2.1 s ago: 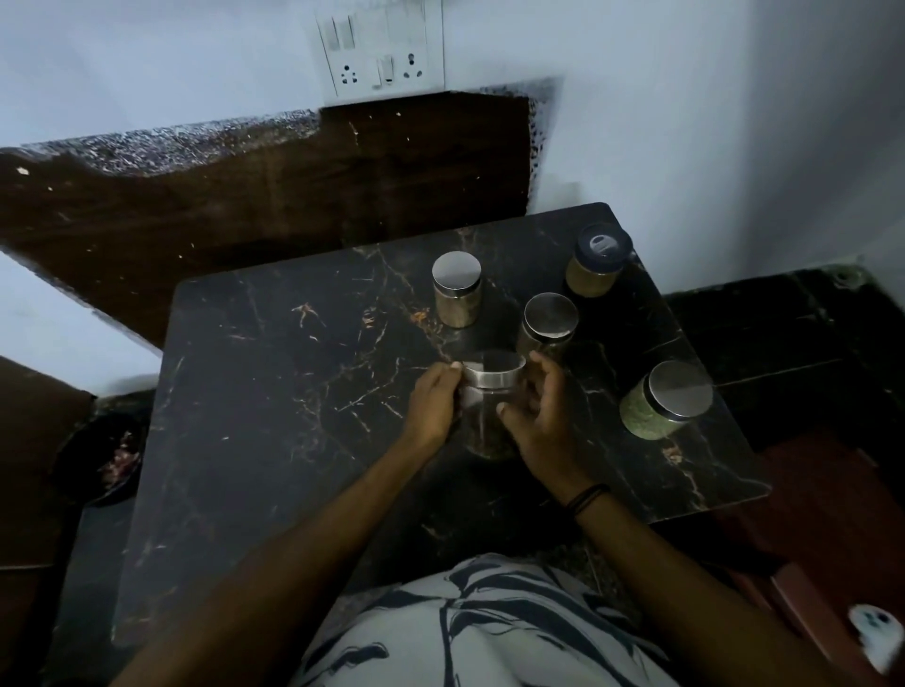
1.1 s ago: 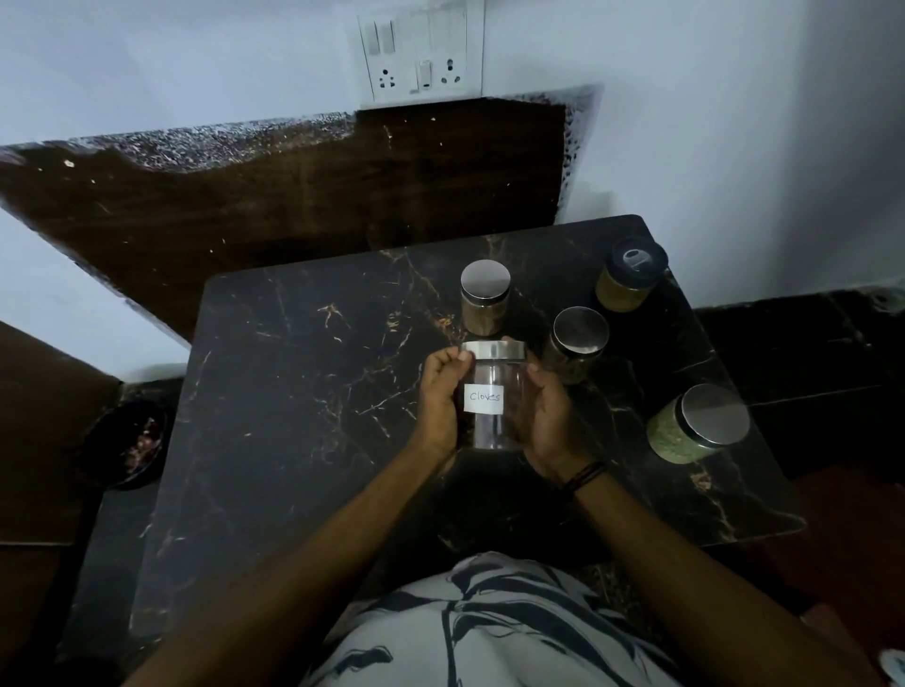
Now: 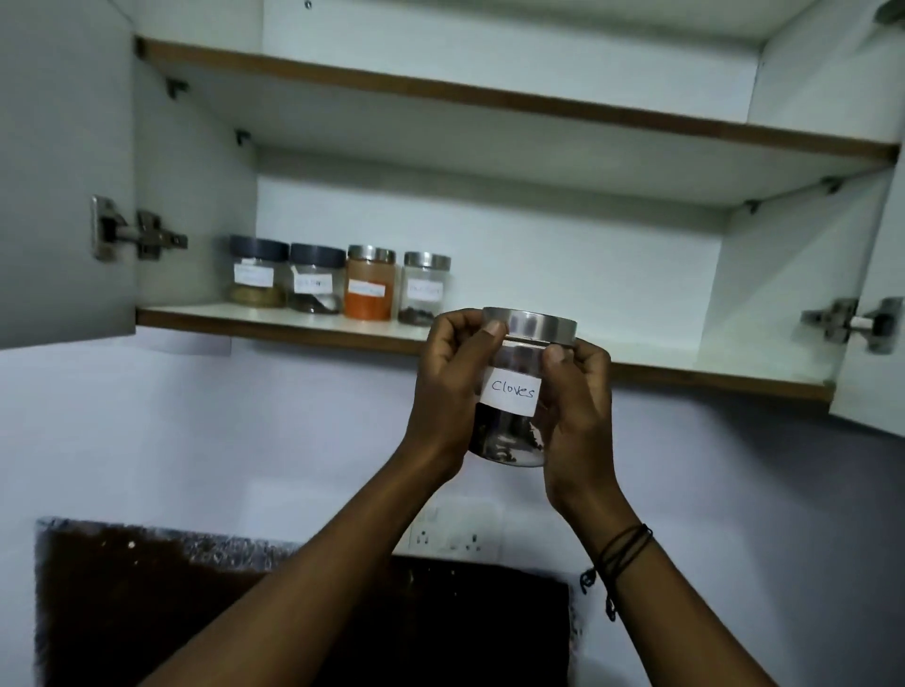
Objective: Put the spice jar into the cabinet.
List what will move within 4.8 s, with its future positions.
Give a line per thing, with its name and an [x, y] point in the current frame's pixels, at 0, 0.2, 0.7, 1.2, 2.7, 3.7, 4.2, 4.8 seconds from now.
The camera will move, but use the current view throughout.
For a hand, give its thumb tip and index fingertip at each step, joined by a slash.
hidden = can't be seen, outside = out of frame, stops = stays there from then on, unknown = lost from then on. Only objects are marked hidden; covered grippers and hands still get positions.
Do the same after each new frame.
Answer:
steel-lidded cloves jar: [519, 387] [512, 306] [487, 275] [475, 289] hidden hidden hidden hidden
steel-lidded cinnamon jar: outside outside outside outside outside outside outside [485, 667]
left hand: [498, 330]/[496, 327] [491, 256]/[490, 257] [479, 236]/[479, 237] [458, 279]/[466, 278] outside outside outside [498, 609]/[480, 582]
right hand: [548, 353]/[544, 338] [537, 274]/[532, 271] [513, 247]/[517, 251] [492, 276]/[502, 273] outside outside outside [514, 630]/[516, 571]

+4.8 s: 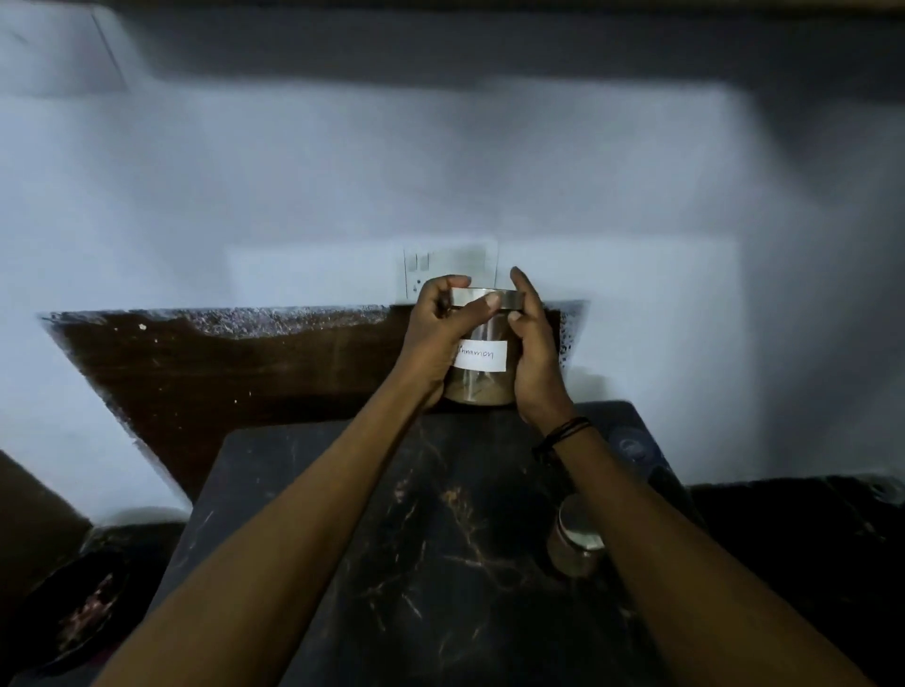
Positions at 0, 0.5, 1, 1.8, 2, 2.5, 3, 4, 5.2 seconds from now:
steel-lidded cinnamon jar: [482, 348] [510, 24] outside outside outside stops
steel-lidded cinnamon jar: [577, 537] hidden hidden hidden hidden hidden hidden [593, 530] [557, 482]
left hand: [493, 302]/[473, 286] outside outside outside outside outside [551, 24]/[568, 35] [585, 519]/[592, 507] [540, 443]/[548, 458]
right hand: [509, 320]/[510, 275] outside outside outside outside outside [558, 44]/[550, 51] [576, 547]/[605, 517] [573, 474]/[576, 430]

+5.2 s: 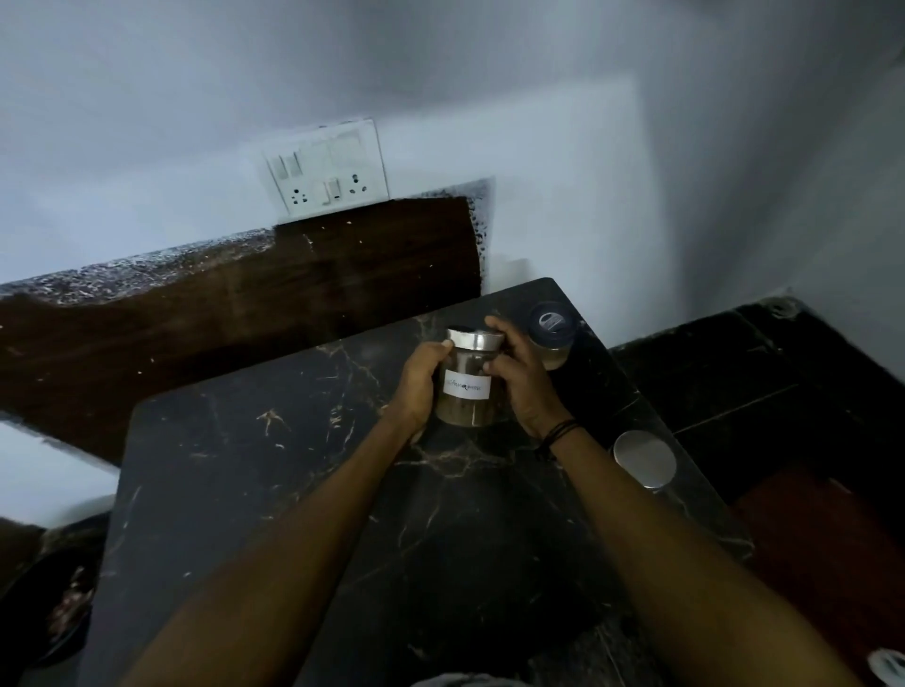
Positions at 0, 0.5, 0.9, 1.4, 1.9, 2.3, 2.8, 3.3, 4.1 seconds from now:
steel-lidded cinnamon jar: [468, 377] [430, 251] outside outside outside outside outside outside outside
left hand: [446, 343]/[462, 356] [383, 202]/[407, 212] outside outside outside outside outside outside [632, 448]/[638, 432]
right hand: [482, 366]/[483, 322] [437, 225]/[441, 166] outside outside outside outside outside [539, 23]/[533, 4] [613, 473]/[633, 438]

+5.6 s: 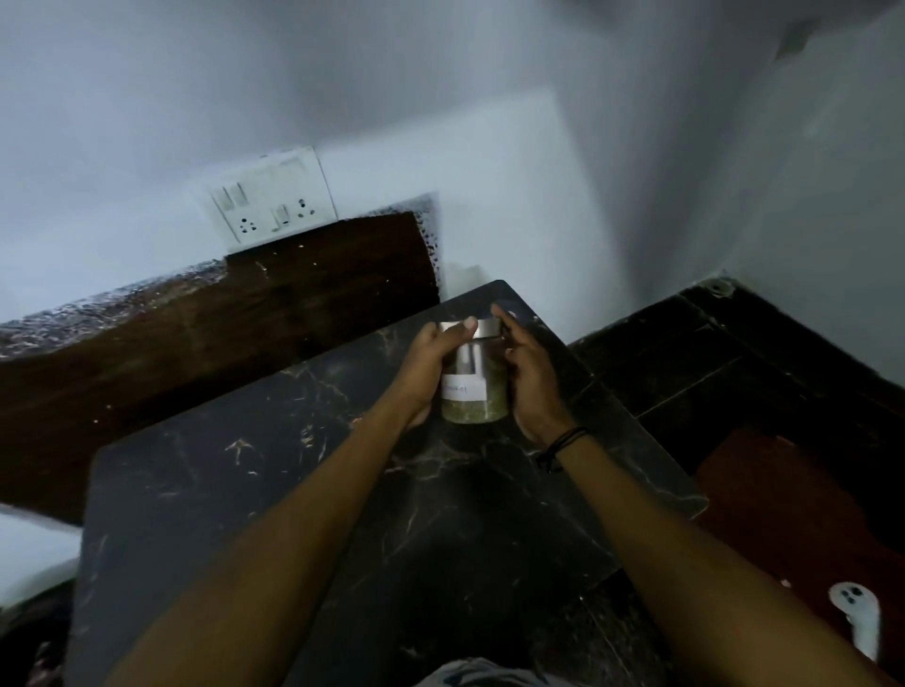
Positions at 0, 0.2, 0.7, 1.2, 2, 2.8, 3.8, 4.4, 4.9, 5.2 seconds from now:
steel-lidded jar of green fennel: [474, 371] [438, 331] [324, 36] outside outside outside hidden hidden hidden hidden
dark-lidded coriander powder jar: [501, 326] [501, 326] [501, 326] [501, 326] [501, 326] [501, 326] [501, 326] [510, 321] [500, 316] [495, 298]
left hand: [476, 322]/[474, 337] [444, 280]/[437, 293] outside outside outside outside [463, 220]/[475, 226] [501, 319]/[492, 300] [486, 304]/[486, 298] [461, 271]/[466, 290]
right hand: [500, 348]/[490, 310] [452, 312]/[462, 266] outside outside outside outside [476, 231]/[474, 224] [492, 338]/[504, 315] [481, 334]/[516, 295] [475, 316]/[514, 271]

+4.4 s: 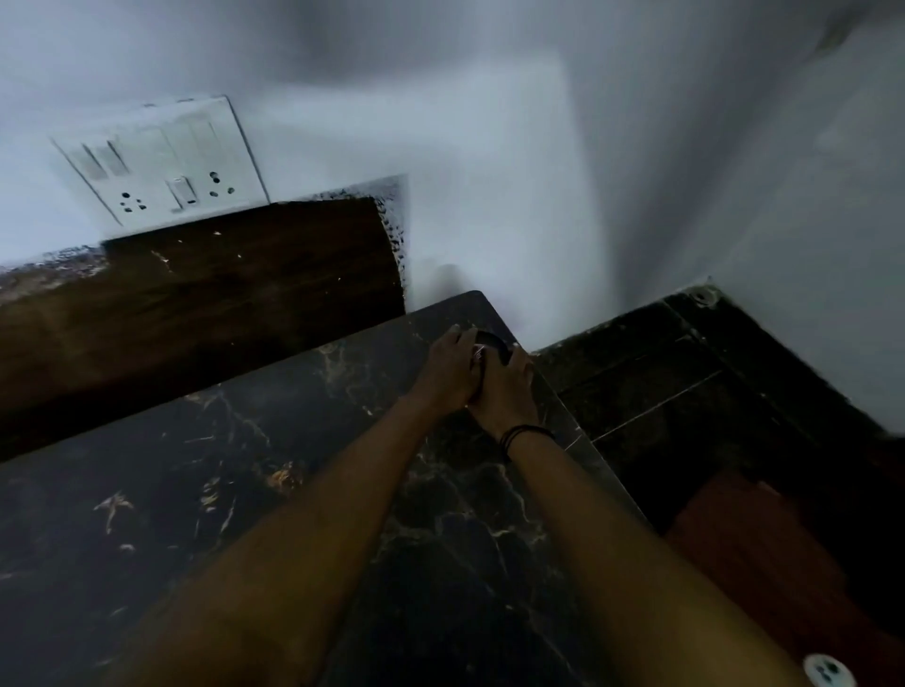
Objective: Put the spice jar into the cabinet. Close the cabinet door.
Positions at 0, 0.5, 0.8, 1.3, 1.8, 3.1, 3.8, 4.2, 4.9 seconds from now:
dark-lidded coriander powder jar: [488, 363] [475, 357] [469, 350] [442, 333] [404, 343] hidden outside hidden hidden
left hand: [477, 358]/[468, 330] [459, 340]/[460, 329] [428, 304]/[433, 332] [417, 266]/[435, 285] [375, 277]/[380, 276] unknown
right hand: [464, 384]/[482, 352] [450, 379]/[498, 331] [441, 374]/[501, 313] [490, 299]/[484, 248] [472, 296]/[453, 240] unknown

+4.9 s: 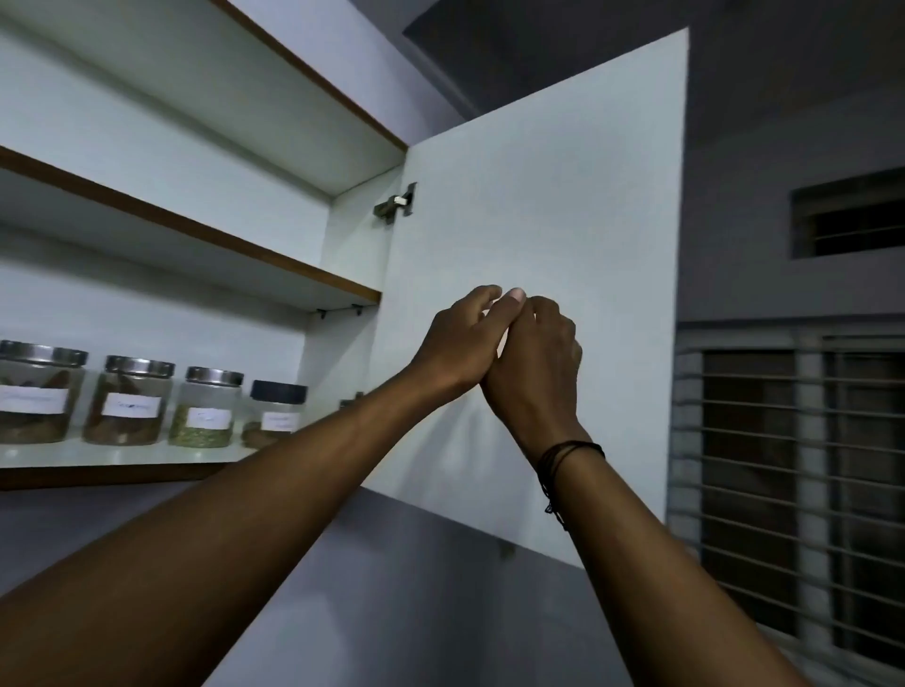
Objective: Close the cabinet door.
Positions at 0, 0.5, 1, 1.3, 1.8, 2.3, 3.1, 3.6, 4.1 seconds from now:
wooden cabinet door with white inner face: [530, 305] [527, 310] [516, 313] [408, 239] [217, 261] [216, 277] [127, 242] stops
left hand: [517, 289]/[512, 295] [669, 334]/[626, 310] [637, 282]/[583, 229] [449, 235]/[415, 141] [60, 238]/[63, 183] [8, 272]/[29, 230] outside unknown
right hand: [496, 333]/[506, 299] [631, 353]/[682, 323] [625, 309]/[619, 327] [416, 258]/[421, 265] [23, 279]/[69, 229] outside/[35, 280] outside unknown

